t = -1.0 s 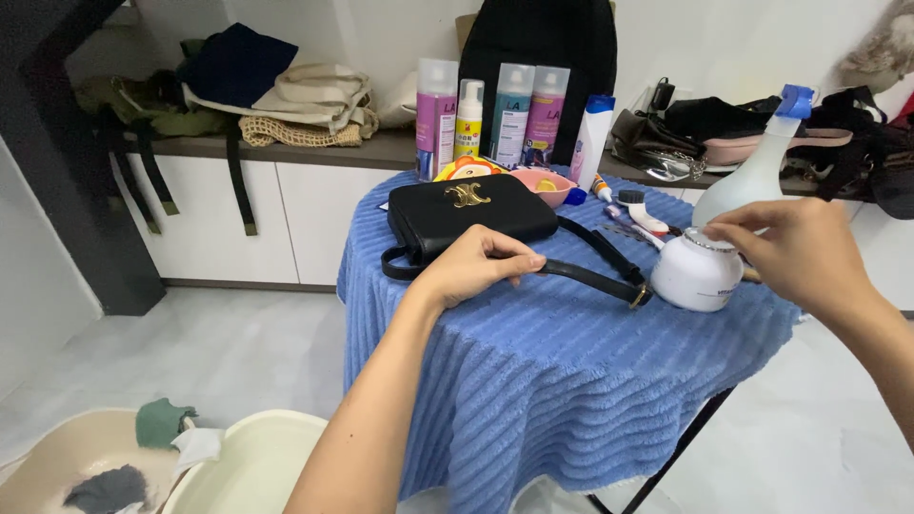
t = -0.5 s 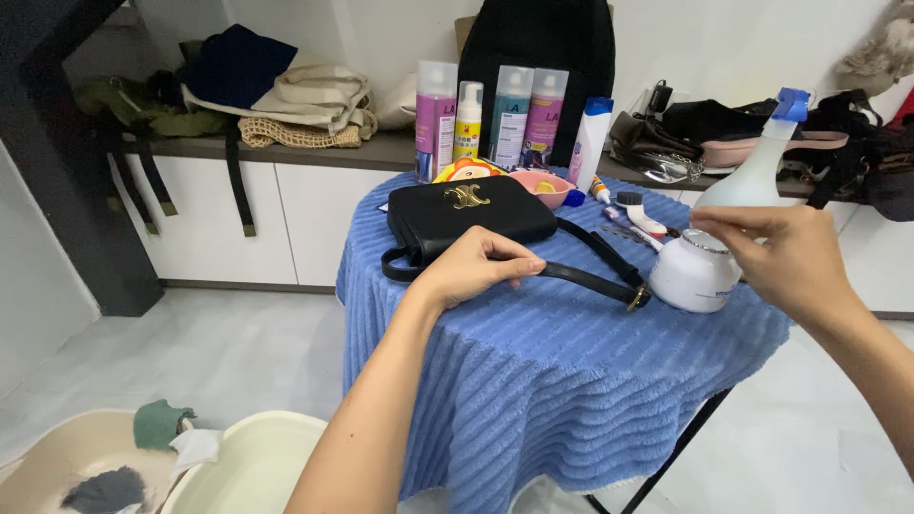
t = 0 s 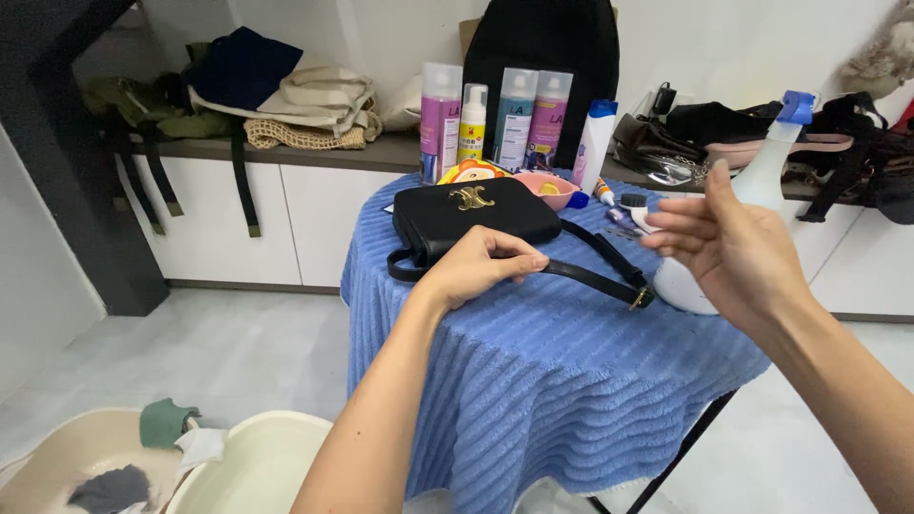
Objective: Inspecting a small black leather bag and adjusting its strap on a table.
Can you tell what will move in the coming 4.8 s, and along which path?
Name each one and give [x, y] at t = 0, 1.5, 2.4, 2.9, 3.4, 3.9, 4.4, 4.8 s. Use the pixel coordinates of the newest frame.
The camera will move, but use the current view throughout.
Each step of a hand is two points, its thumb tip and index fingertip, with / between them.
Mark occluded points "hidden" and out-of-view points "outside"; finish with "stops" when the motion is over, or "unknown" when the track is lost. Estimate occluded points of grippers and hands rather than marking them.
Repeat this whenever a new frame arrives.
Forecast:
left hand: [545, 264]/[549, 267] [539, 235]/[488, 259] [517, 208]/[514, 252] [514, 216]/[498, 260] [515, 221]/[490, 264] [517, 217]/[516, 251] [509, 222]/[497, 255] [511, 223]/[499, 257]
right hand: [709, 172]/[661, 207] [597, 301]/[605, 311] [503, 259]/[497, 272] [554, 277]/[546, 281] [585, 290]/[580, 302] [504, 262]/[500, 266] [543, 270]/[566, 301] [594, 298]/[600, 310]

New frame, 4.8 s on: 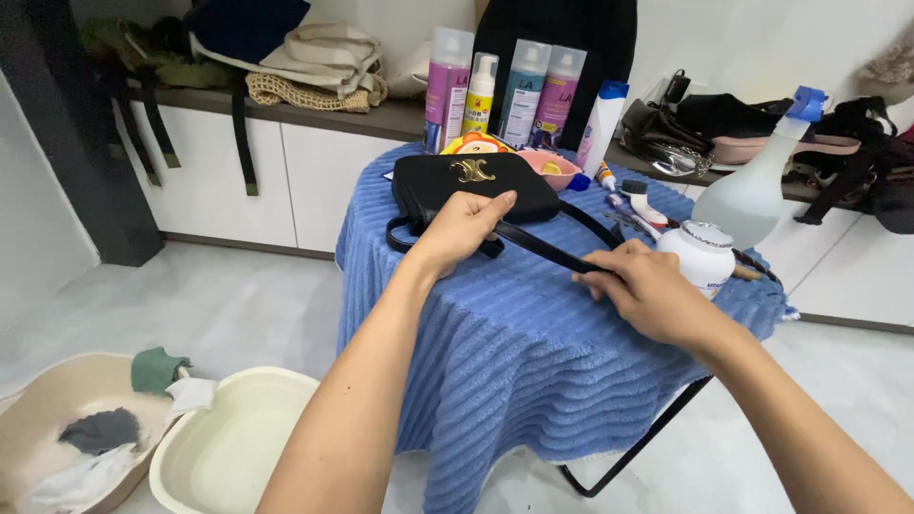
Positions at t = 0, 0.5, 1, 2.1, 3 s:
left hand: [510, 197]/[495, 229] [507, 199]/[511, 226] [509, 200]/[495, 236] [456, 152]/[486, 189] [522, 177]/[526, 178]
right hand: [584, 275]/[588, 287] [506, 240]/[508, 207] [560, 267]/[579, 270] [524, 216]/[533, 251] [554, 208]/[547, 184]

